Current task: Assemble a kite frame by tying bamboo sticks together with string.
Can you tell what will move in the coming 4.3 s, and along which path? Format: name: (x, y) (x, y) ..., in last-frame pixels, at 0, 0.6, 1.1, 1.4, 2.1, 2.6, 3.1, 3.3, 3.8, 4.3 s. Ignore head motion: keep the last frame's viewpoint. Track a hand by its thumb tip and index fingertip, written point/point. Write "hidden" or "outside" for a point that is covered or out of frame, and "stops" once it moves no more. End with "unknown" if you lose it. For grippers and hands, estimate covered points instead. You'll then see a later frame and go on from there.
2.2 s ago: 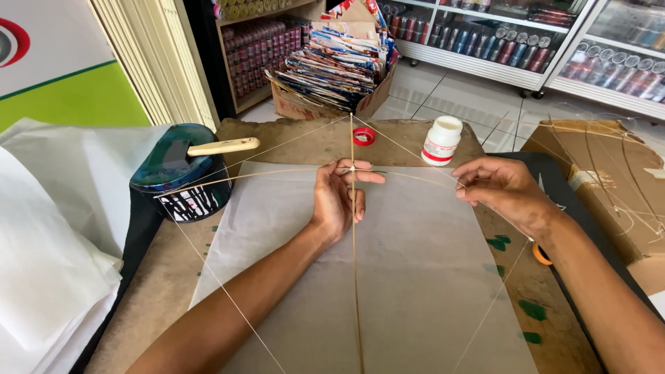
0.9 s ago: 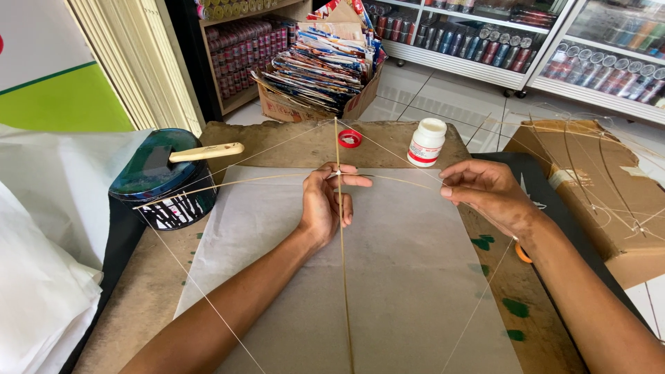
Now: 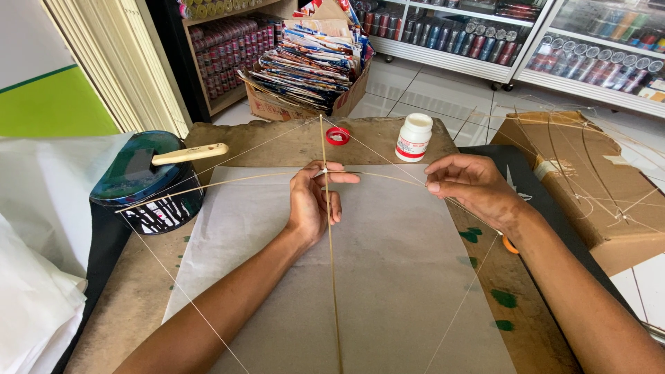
bamboo kite frame with string: (328, 215) (327, 215) (323, 217) (320, 217) (322, 220) (329, 217) (337, 217) stops
left hand: (316, 167)/(338, 169) (315, 168)/(338, 170) (310, 168)/(332, 171) (307, 168)/(330, 171) (308, 170)/(332, 173) (317, 169)/(340, 169) (329, 171)/(349, 169) (333, 171)/(353, 170) (337, 170)/(358, 170) (335, 192)/(352, 163)
right hand: (430, 191)/(425, 171) (432, 193)/(426, 171) (432, 197)/(427, 172) (437, 200)/(431, 174) (438, 194)/(432, 168) (423, 200)/(416, 168) (401, 186)/(393, 160) (382, 167)/(375, 144) (354, 150)/(346, 130) (357, 147)/(349, 127)

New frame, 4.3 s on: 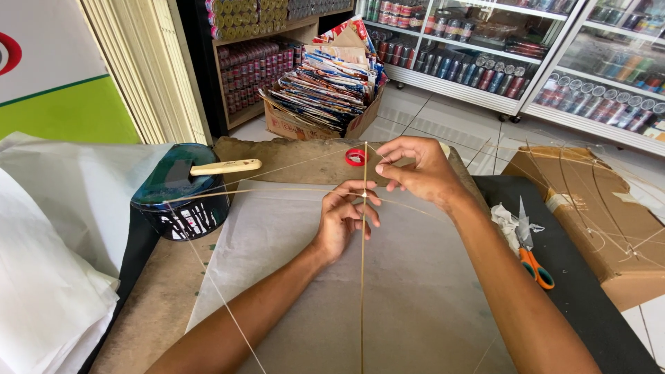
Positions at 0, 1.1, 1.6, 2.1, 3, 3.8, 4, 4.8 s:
bamboo kite frame with string: (364, 237) (371, 243) (368, 245) (371, 247) (368, 244) (361, 223) (367, 220) (374, 211)
left hand: (358, 211)/(375, 185) (345, 148)/(363, 163) (357, 154)/(359, 157) (355, 152)/(355, 155) (366, 155)/(366, 158) (361, 136)/(363, 138) (364, 129)/(365, 132) (365, 122)/(370, 122)
right hand: (383, 171)/(376, 152) (364, 168)/(375, 139) (360, 171)/(368, 137) (360, 173)/(369, 138) (363, 169)/(370, 138) (362, 171)/(378, 134) (374, 161)/(389, 140) (367, 176)/(358, 195)

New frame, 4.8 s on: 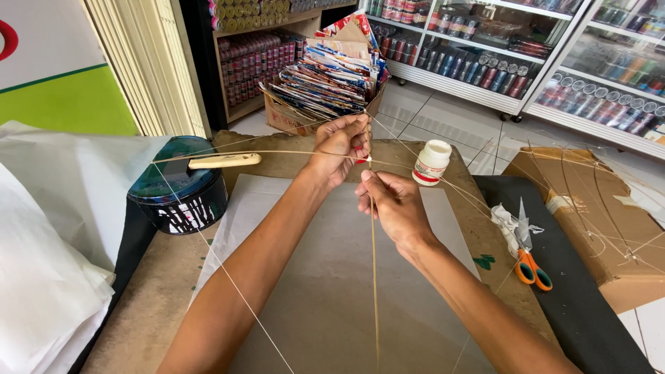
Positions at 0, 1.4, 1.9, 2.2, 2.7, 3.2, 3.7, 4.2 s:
bamboo kite frame with string: (372, 208) (370, 213) (369, 214) (370, 212) (367, 199) (378, 186) (358, 175) (357, 175)
left hand: (364, 118)/(369, 118) (379, 158)/(380, 163) (371, 167)/(374, 157) (377, 163)/(378, 158) (356, 138)/(374, 144) (363, 152)/(379, 154) (353, 123)/(358, 131) (351, 119)/(357, 129)
right hand: (365, 172)/(356, 192) (359, 182)/(351, 199) (356, 183)/(350, 201) (358, 182)/(352, 199) (362, 214)/(355, 223) (371, 194)/(364, 204) (357, 218)/(352, 229) (354, 226)/(349, 239)

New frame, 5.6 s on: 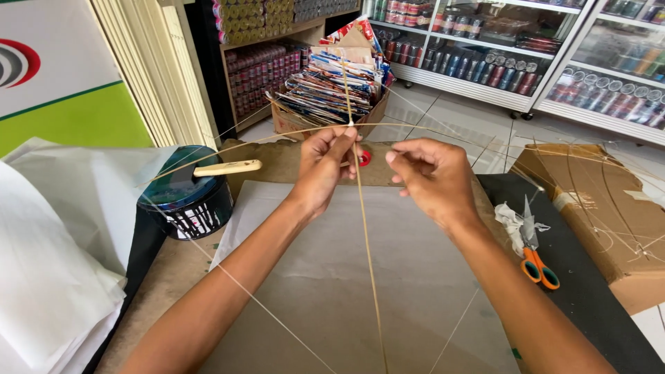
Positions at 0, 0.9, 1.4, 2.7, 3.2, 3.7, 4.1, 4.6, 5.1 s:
bamboo kite frame with string: (359, 179) (330, 178) (331, 183) (294, 173) (285, 172) (287, 172) (291, 173) (286, 173) (284, 173)
left hand: (352, 129)/(360, 137) (336, 124)/(343, 136) (349, 103)/(358, 113) (312, 86)/(324, 96) (307, 85)/(319, 94) stops
right hand: (388, 161)/(390, 153) (412, 150)/(407, 133) (420, 150)/(410, 133) (441, 168)/(433, 147) (444, 160)/(435, 147) (444, 162)/(431, 146) (442, 163)/(429, 147) (438, 172)/(429, 147) (446, 173)/(430, 154)

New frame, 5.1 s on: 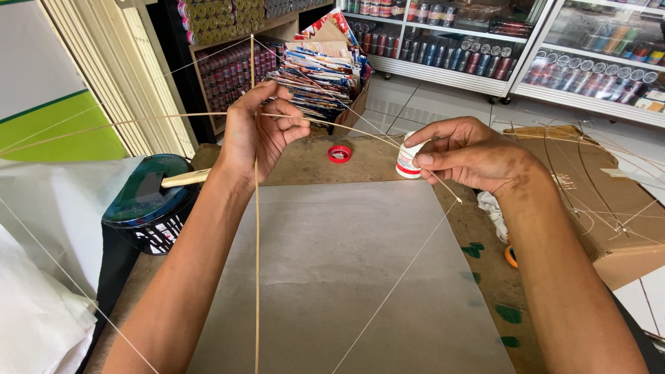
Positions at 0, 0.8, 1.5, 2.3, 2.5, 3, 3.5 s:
bamboo kite frame with string: (257, 177) (262, 177) (283, 179) (264, 172) (265, 170) (274, 175) (278, 177)
left hand: (273, 85)/(288, 94) (279, 87)/(292, 97) (295, 92)/(312, 105) (267, 82)/(287, 100) (269, 84)/(286, 101) (281, 87)/(297, 105) (285, 92)/(302, 108)
right hand: (423, 165)/(407, 146) (419, 163)/(404, 147) (404, 151)/(397, 129) (415, 147)/(410, 131) (418, 137)/(412, 125) (421, 129)/(408, 123) (425, 129)/(416, 118)

